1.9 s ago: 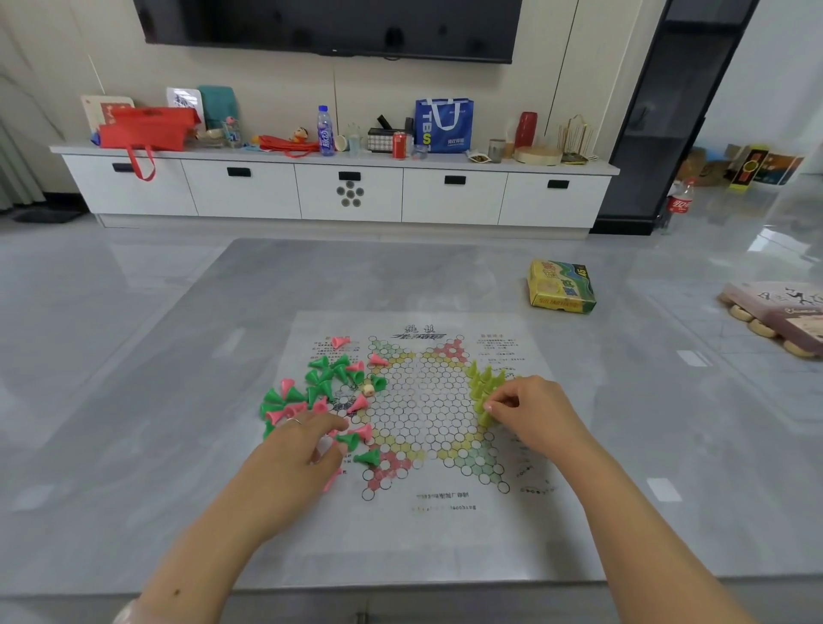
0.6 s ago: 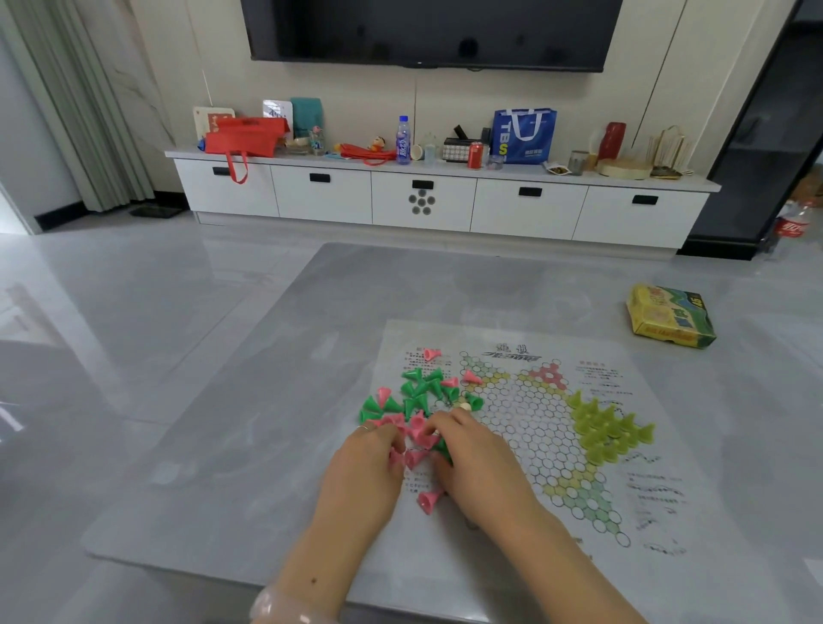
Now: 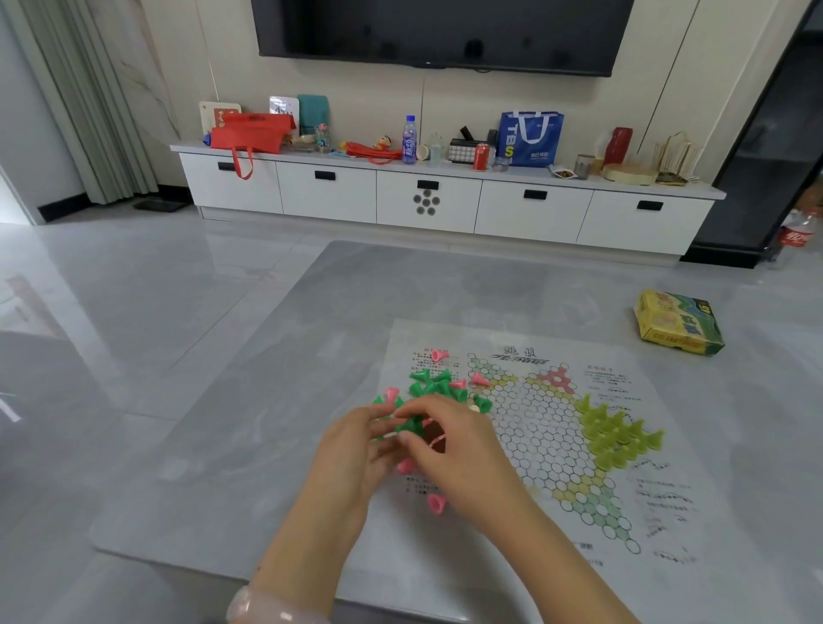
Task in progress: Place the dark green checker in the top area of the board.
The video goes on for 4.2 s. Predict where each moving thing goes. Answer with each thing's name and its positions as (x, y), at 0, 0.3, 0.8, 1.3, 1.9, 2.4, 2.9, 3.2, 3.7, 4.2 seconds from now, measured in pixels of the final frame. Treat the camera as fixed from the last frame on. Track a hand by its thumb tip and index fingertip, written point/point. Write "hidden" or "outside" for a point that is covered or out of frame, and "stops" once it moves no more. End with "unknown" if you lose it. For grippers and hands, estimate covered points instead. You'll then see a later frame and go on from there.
handful of dark green checkers: (409, 426) (346, 437) (331, 432) (362, 428) (401, 434) (432, 452) (412, 458) (420, 470) (415, 487) (388, 454)
pile of pink and green checkers: (432, 392) (432, 392) (432, 392) (432, 392) (432, 392) (432, 392) (432, 392) (442, 415) (387, 421) (365, 410)
left hand: (378, 412)/(403, 407) (353, 412)/(367, 401) (335, 408)/(348, 397) (372, 406)/(390, 393) (408, 402)/(424, 392) (435, 409)/(458, 407) (425, 411)/(436, 422) (438, 415)/(437, 440) (439, 470)/(439, 495) (412, 432)/(426, 434)
right hand: (397, 428)/(385, 411) (429, 371)/(419, 346) (412, 398)/(401, 388) (380, 377)/(368, 362) (440, 390)/(412, 378) (440, 433)/(438, 411) (544, 393)/(537, 376) (502, 374)/(493, 378) (390, 374)/(384, 378) (462, 351)/(456, 345)

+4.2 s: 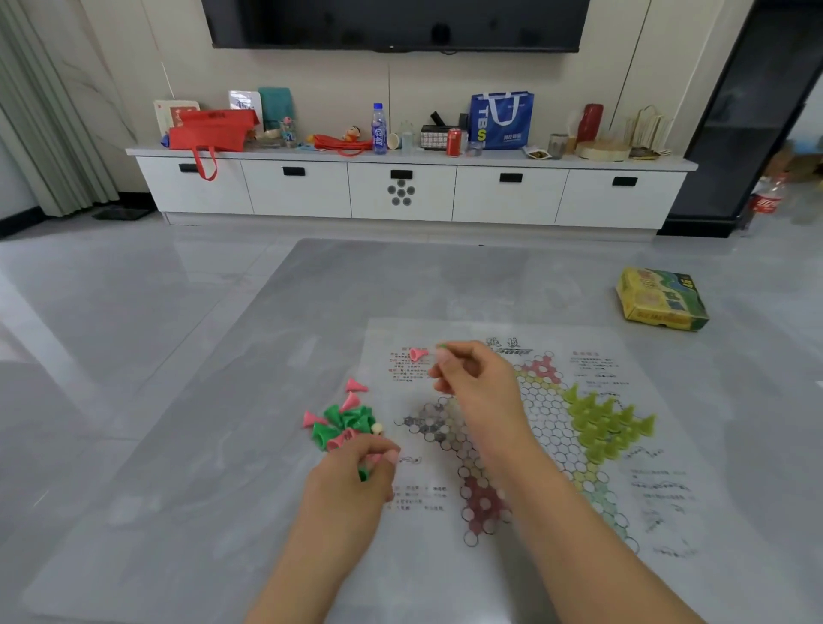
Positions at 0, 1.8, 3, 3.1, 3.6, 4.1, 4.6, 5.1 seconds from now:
dark green cone checker: hidden (405, 380) (405, 378) (406, 378) (465, 351) (461, 361) (453, 361) (453, 361)
handful of dark green checkers: (364, 472) (400, 414) (401, 422) (401, 422) (393, 422) stops
left hand: (389, 446)/(405, 447) (398, 370)/(414, 379) (396, 380)/(410, 379) stops
right hand: (438, 351)/(432, 345) (455, 336)/(452, 339) (401, 372)/(386, 369) (402, 373)/(383, 374) (467, 343)/(466, 344) (463, 354)/(463, 354) (453, 353)/(455, 357) (456, 353)/(457, 357)

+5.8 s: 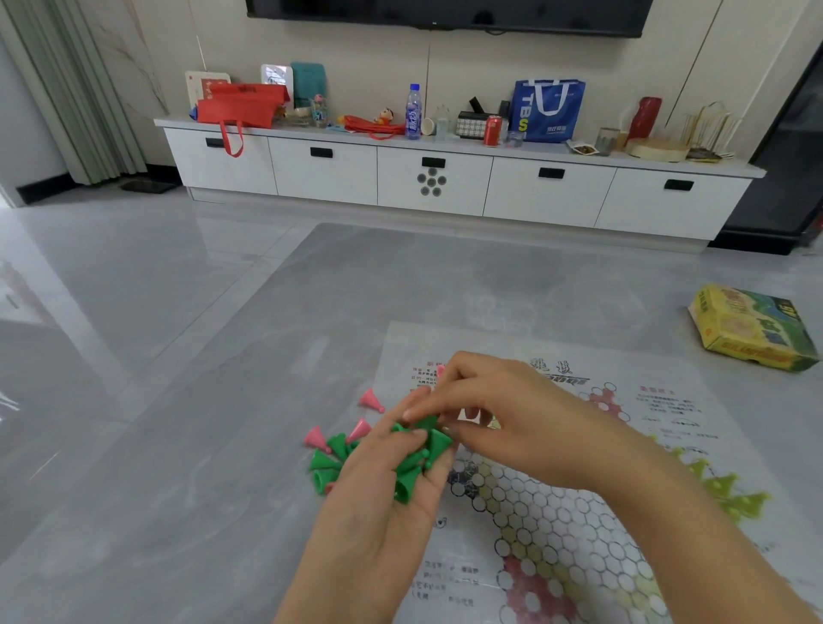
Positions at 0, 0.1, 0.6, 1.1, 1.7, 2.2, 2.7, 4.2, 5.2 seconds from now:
dark green cone checker: (426, 422) (429, 425) (539, 344) (513, 378) (507, 377) stops
dark green cone checker: hidden hidden (410, 422) (412, 424) (418, 436) (434, 413) (428, 410) (521, 383) hidden
dark green cone checker: hidden hidden hidden hidden hidden hidden hidden (428, 444) (443, 410)
handful of dark green checkers: (417, 461) (421, 465) (412, 468) (413, 477) (407, 478) (420, 470) (421, 470) (420, 484) (441, 475)
left hand: (431, 431)/(445, 390) (435, 433)/(458, 391) (406, 404)/(437, 414) (408, 406)/(442, 427) (423, 424)/(446, 425) (428, 408)/(448, 418) (410, 388)/(462, 412) (441, 412)/(447, 422) (463, 419)/(480, 400)
right hand: (436, 420)/(386, 411) (433, 425)/(388, 413) (534, 337)/(533, 333) (516, 370)/(514, 368) (508, 367)/(507, 364) (534, 318)/(514, 319) (433, 409)/(414, 391) (524, 374)/(522, 369) (448, 366)/(429, 367)

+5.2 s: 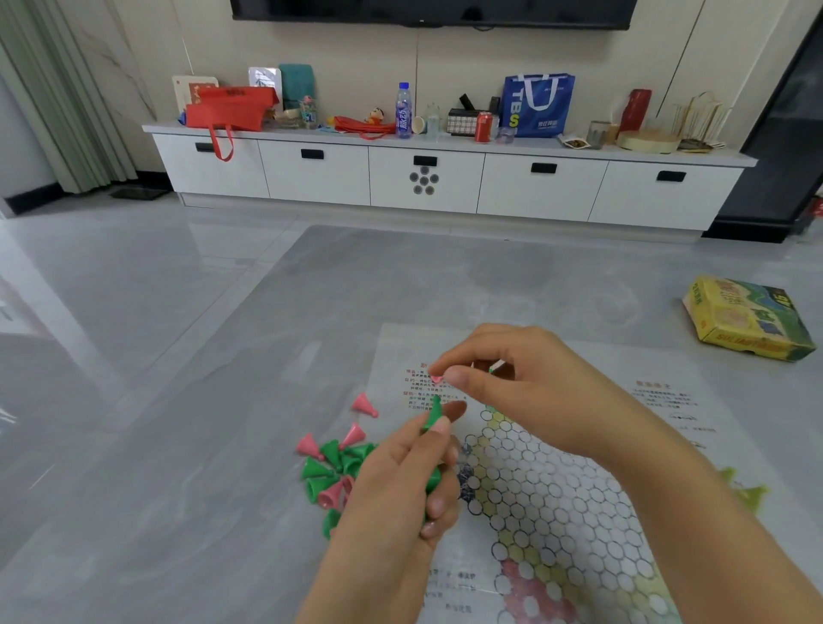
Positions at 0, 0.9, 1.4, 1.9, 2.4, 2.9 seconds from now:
dark green cone checker: (433, 414) (485, 397) (505, 391) (505, 392) (499, 392) (492, 392)
handful of dark green checkers: (432, 481) (416, 483) (417, 469) (419, 429) (291, 466) (249, 479)
left hand: (453, 423)/(470, 402) (434, 473)/(434, 434) (448, 400)/(443, 443) (426, 419)/(451, 424) (289, 394)/(314, 394) (239, 403)/(263, 411)
right hand: (436, 368)/(418, 371) (520, 359)/(515, 362) (501, 366)/(496, 367) (501, 367)/(493, 365) (397, 407)/(377, 400) (340, 464)/(319, 449)

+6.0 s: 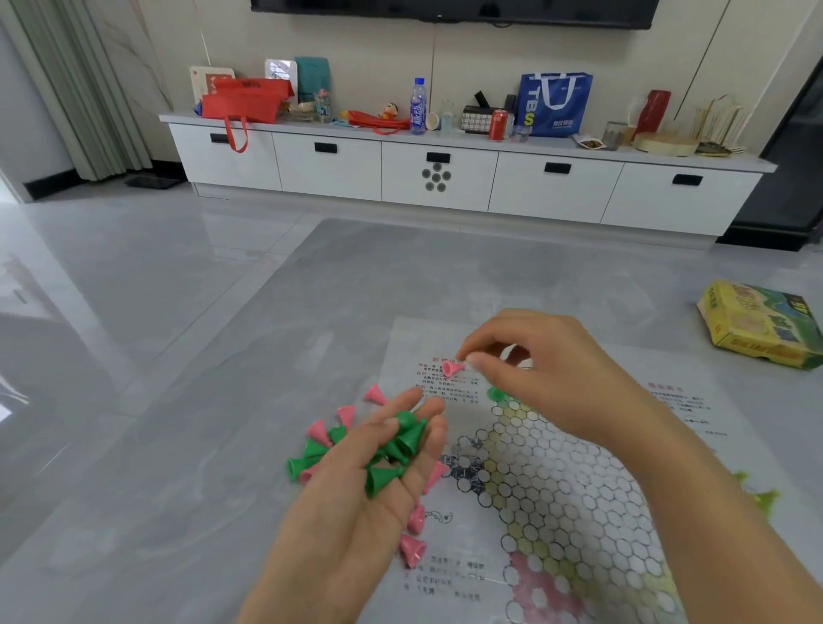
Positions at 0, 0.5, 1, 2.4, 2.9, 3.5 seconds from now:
dark green cone checker: hidden (423, 401) (556, 392) hidden hidden (547, 389)
dark green cone checker: hidden hidden hidden (416, 419) (408, 414) (510, 359)
right hand: (461, 354)/(447, 357) (429, 380)/(416, 387) (563, 370)/(555, 375) (463, 367)/(449, 368) (406, 404)/(393, 398) (499, 350)/(485, 350)

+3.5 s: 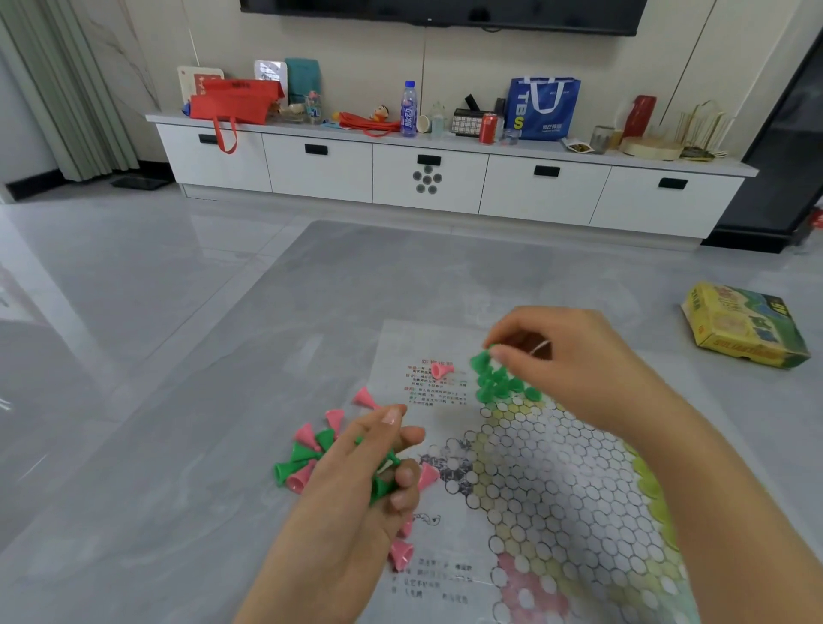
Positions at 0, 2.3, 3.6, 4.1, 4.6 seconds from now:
dark green cone checker: hidden (397, 427) (507, 404) stops
handful of dark green checkers: (383, 476) (373, 475) (396, 446) stops
left hand: (410, 425)/(420, 410) (396, 413)/(399, 440) (405, 409)/(422, 408) (408, 417)/(424, 411) (410, 409)/(423, 405)
right hand: (485, 352)/(472, 352) (391, 433)/(375, 427) (497, 383)/(493, 380) (498, 387)/(495, 385) (497, 390)/(491, 380)

